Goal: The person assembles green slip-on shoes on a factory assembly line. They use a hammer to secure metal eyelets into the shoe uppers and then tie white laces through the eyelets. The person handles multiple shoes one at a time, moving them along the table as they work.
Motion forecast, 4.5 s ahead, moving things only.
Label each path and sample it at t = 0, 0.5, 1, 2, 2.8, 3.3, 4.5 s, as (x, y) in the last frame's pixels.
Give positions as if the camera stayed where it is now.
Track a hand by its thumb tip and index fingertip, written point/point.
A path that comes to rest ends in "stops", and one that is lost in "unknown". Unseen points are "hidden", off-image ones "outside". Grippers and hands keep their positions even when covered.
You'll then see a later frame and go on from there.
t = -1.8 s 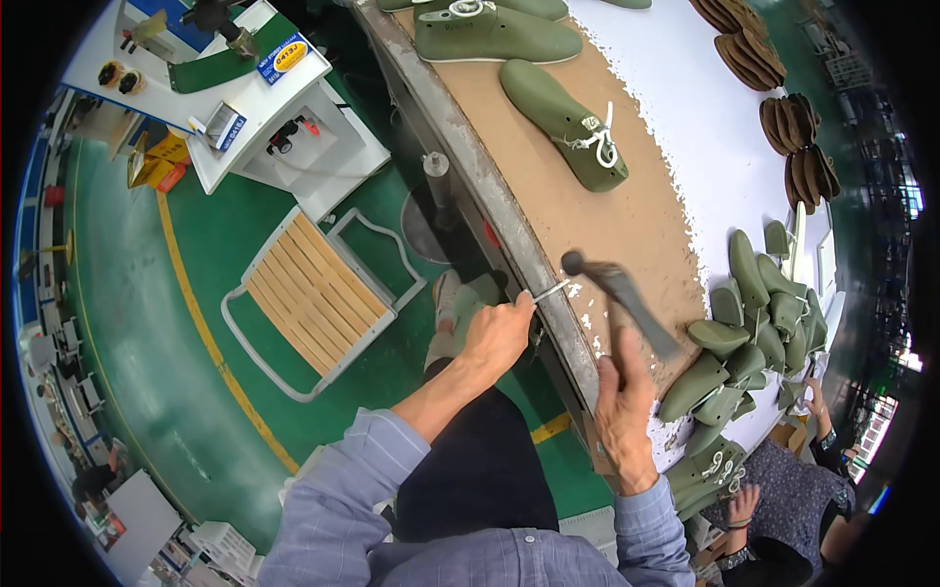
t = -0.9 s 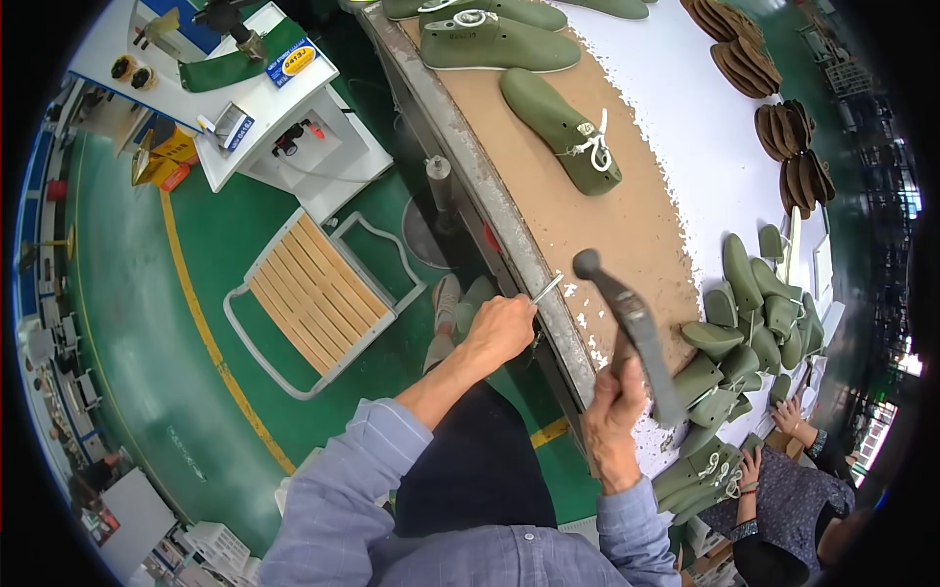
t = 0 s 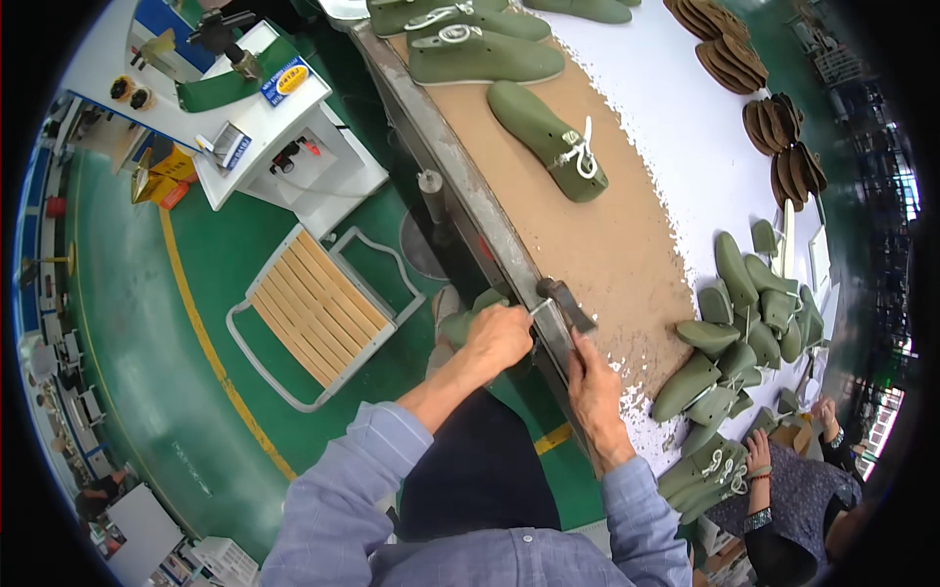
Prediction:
hammer with wooden handle: (566, 310) (597, 309) (566, 328) (589, 321) (560, 320) (625, 297) (628, 299)
green shoe last with white cord: (470, 318) (454, 304) (460, 321) (471, 312) (452, 318) (472, 365) (718, 169)
left hand: (529, 319)/(518, 324) (522, 317)/(511, 321) (528, 318)/(515, 322) (524, 317)/(512, 317) (528, 313)/(509, 315) (508, 332)/(503, 346) (697, 214)/(727, 192)
right hand: (574, 356)/(573, 343) (590, 357)/(591, 349) (567, 376)/(568, 364) (577, 365)/(587, 342) (567, 365)/(572, 353) (617, 361)/(629, 341) (838, 283)/(816, 251)

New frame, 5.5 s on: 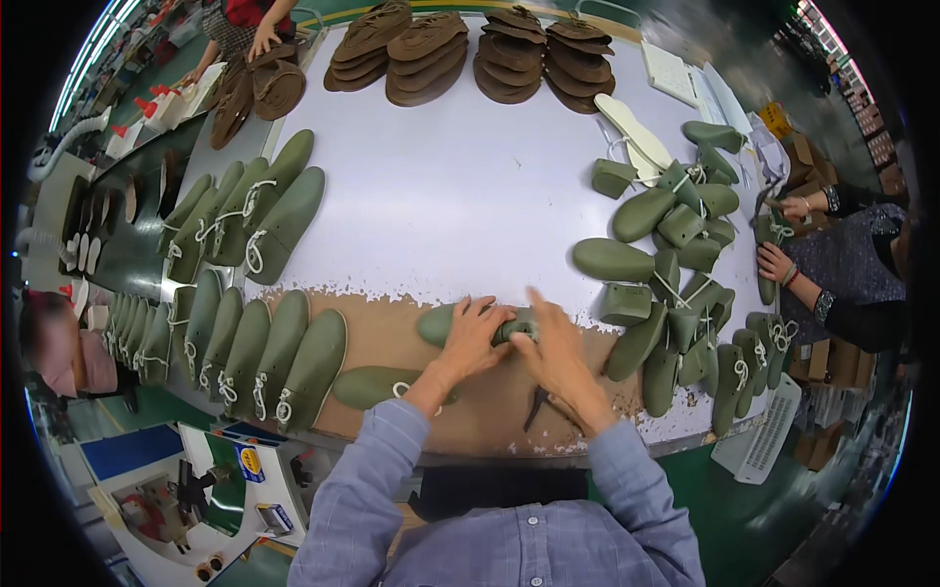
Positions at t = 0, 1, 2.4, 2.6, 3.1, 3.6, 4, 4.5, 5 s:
hammer with wooden handle: (540, 399) (548, 365) (619, 441) stops
green shoe last with white cord: (473, 324) (462, 321) (393, 302) stops
green shoe last with white cord: hidden hidden (484, 361) (473, 359) (476, 358) (509, 380) (502, 373) stops
left hand: (510, 343)/(512, 314) (477, 341)/(483, 313) (511, 392)/(508, 343) (532, 377)/(514, 326) (530, 382)/(535, 328) (555, 403)/(559, 374) (523, 407)/(534, 381) (530, 396)/(535, 371) (528, 397)/(534, 371)
right hand: (528, 331)/(538, 299) (559, 402)/(561, 382) (528, 388)/(524, 372) (562, 393)/(567, 378) (542, 338)/(551, 326) (583, 421)/(584, 416) (551, 395)/(554, 391) (577, 390)/(578, 394) (565, 394)/(569, 401)

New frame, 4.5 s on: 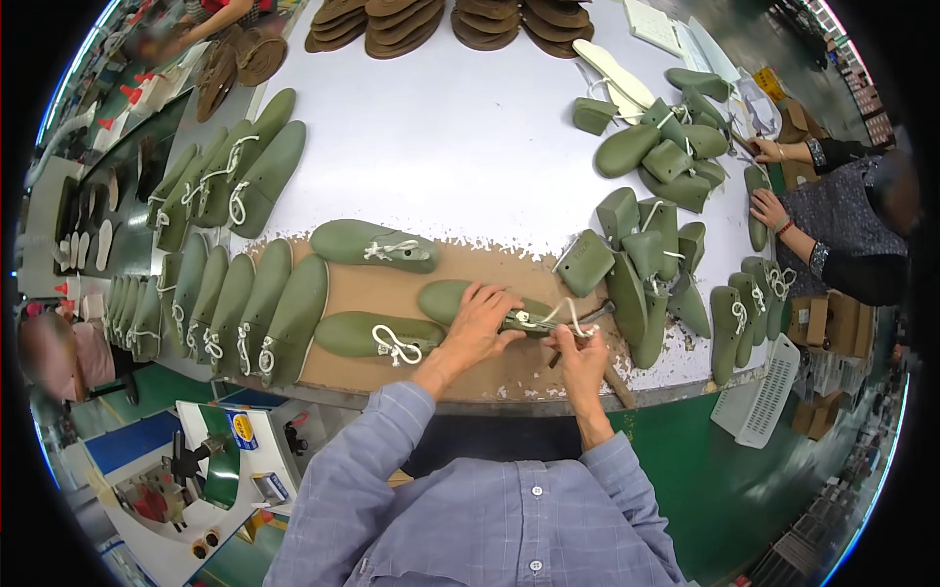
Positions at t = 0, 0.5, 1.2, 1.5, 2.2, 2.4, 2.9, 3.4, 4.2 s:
hammer with wooden handle: (611, 374) (611, 374) (591, 346) (624, 333) (618, 349) (611, 353) (621, 356) (632, 361) (632, 361)
green shoe last with white cord: (485, 308) (483, 308) (486, 307) (483, 307) (473, 304) (405, 290) (393, 286) stops
green shoe last heel piece: hidden hidden hidden hidden hidden hidden (543, 313) (519, 355) (584, 347)
left hand: (516, 334)/(519, 306) (514, 335)/(518, 306) (518, 328)/(518, 301) (512, 330)/(514, 301) (493, 330)/(501, 301) (409, 310)/(417, 279) (534, 291)/(532, 263) (509, 347)/(514, 331) (590, 332)/(595, 324)
right hand: (564, 324)/(566, 329) (552, 329)/(558, 337) (597, 376)/(606, 348) (593, 372)/(612, 341) (602, 378)/(607, 363) (594, 345)/(607, 329) (544, 330)/(565, 293) (588, 290)/(583, 288) (597, 341)/(610, 321)

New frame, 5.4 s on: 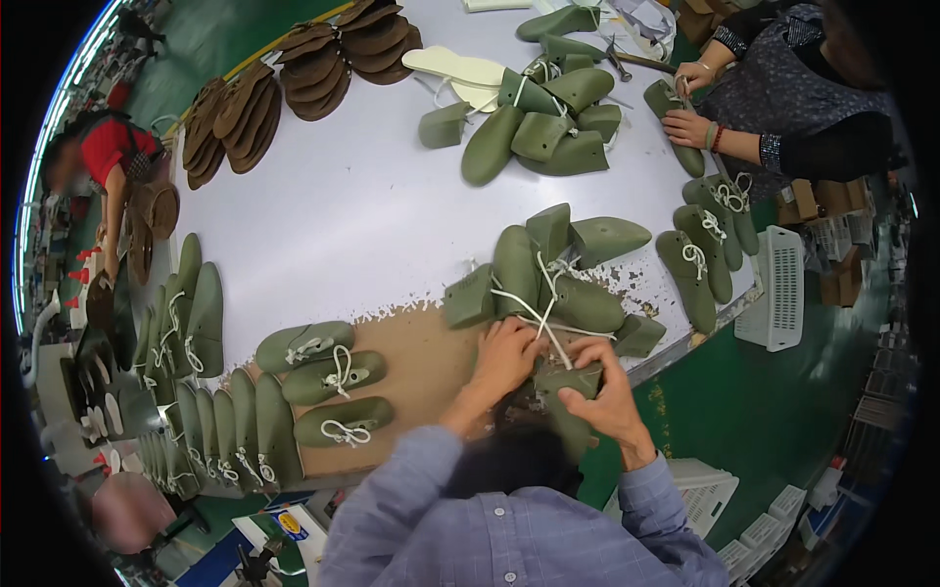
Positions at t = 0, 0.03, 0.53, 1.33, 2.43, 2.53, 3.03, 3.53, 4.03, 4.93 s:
green shoe last heel piece: hidden hidden (497, 318) (429, 367) (435, 436) (440, 440) (468, 445) (431, 376) (390, 288) (442, 457)
green shoe last toe piece: (570, 404) (580, 398) (541, 421) (464, 388) (434, 386) stops
left hand: (535, 338)/(530, 336) (531, 337)/(526, 338) (500, 333)/(500, 310) (448, 382)/(408, 343) (457, 444)/(451, 407) (457, 442)/(453, 412) (480, 451)/(480, 424) (464, 452)/(461, 409) (422, 384)/(431, 338) (452, 484)/(445, 440)
right hand: (567, 394)/(584, 364) (577, 388)/(596, 359) (535, 441)/(545, 408) (462, 369)/(477, 341) (478, 428)/(480, 421) (479, 433)/(482, 426) (499, 445)/(509, 438) (527, 431)/(528, 413) (460, 379)/(492, 370) (497, 470)/(523, 443)

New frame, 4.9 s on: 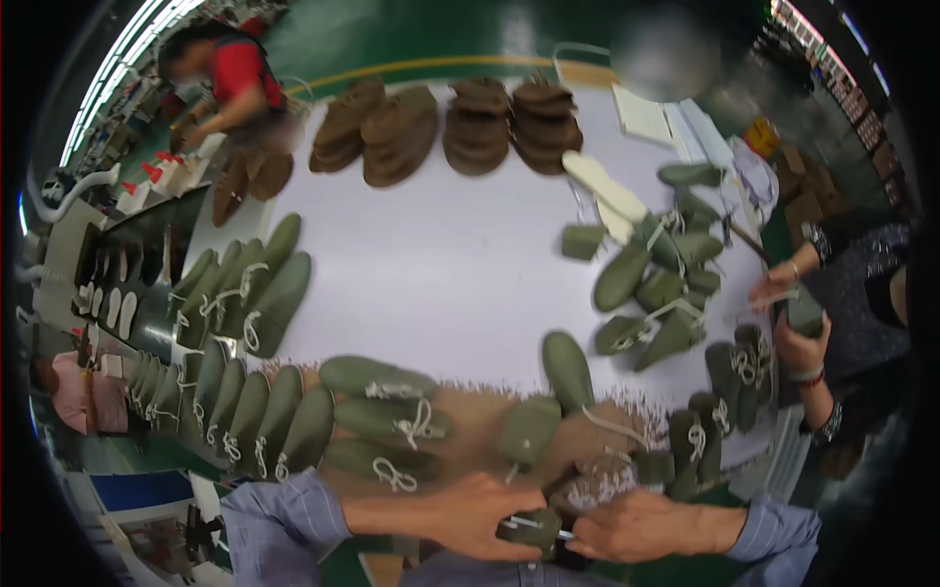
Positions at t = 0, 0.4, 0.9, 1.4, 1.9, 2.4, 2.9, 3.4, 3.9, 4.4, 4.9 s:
green shoe last heel piece: (530, 530) (532, 549) (535, 577) (516, 487) (547, 451) stops
black metal pincers: hidden hidden hidden hidden hidden hidden hidden (490, 454) (489, 470) (535, 499) (628, 545)
left hand: (532, 552)/(534, 517) (499, 560)/(537, 540) (514, 583)/(545, 574) (520, 508)/(498, 488) (502, 542)/(485, 529) outside outside outside (543, 478)/(520, 469) (545, 507)/(534, 497) (497, 544)/(483, 527)
right hand: (569, 548)/(594, 533) (552, 580)/(581, 568) outside (592, 523)/(600, 515) (609, 490)/(610, 479) (529, 491)/(534, 486) (522, 433)/(529, 424) (503, 453)/(505, 447) (504, 469)/(503, 466) (518, 558)/(514, 555) (621, 576)/(613, 557)

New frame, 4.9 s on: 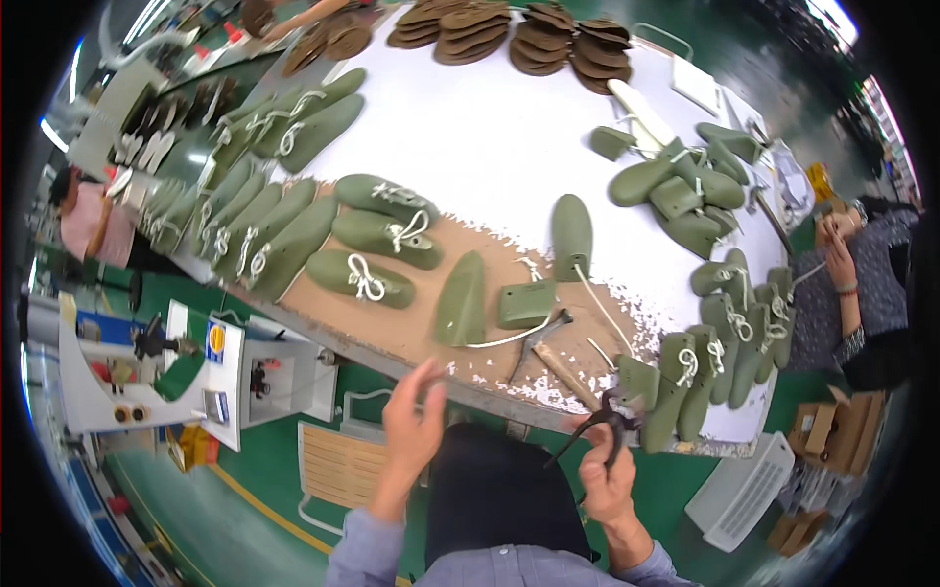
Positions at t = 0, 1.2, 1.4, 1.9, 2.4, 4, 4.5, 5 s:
green shoe last heel piece: (527, 304) (516, 331) (513, 319) (523, 302) (531, 291) (561, 240) (564, 247) (535, 279)
black metal pincers: (599, 427) (602, 355) (608, 373) (612, 371) (630, 369) (612, 300) (692, 294) (626, 344)
left hand: (446, 389)/(437, 362) (497, 331)/(543, 320) (495, 302)/(541, 319) (502, 288)/(553, 310) (506, 284)/(560, 302) (581, 325)/(596, 326) (582, 276)/(574, 233) (534, 289)/(538, 251)
right hand: (583, 468)/(577, 447) (626, 382)/(590, 359) (633, 396)/(591, 381) (640, 394)/(589, 382) (657, 397)/(605, 384) (645, 343)/(639, 340) (679, 338)/(679, 304) (644, 390)/(607, 361)

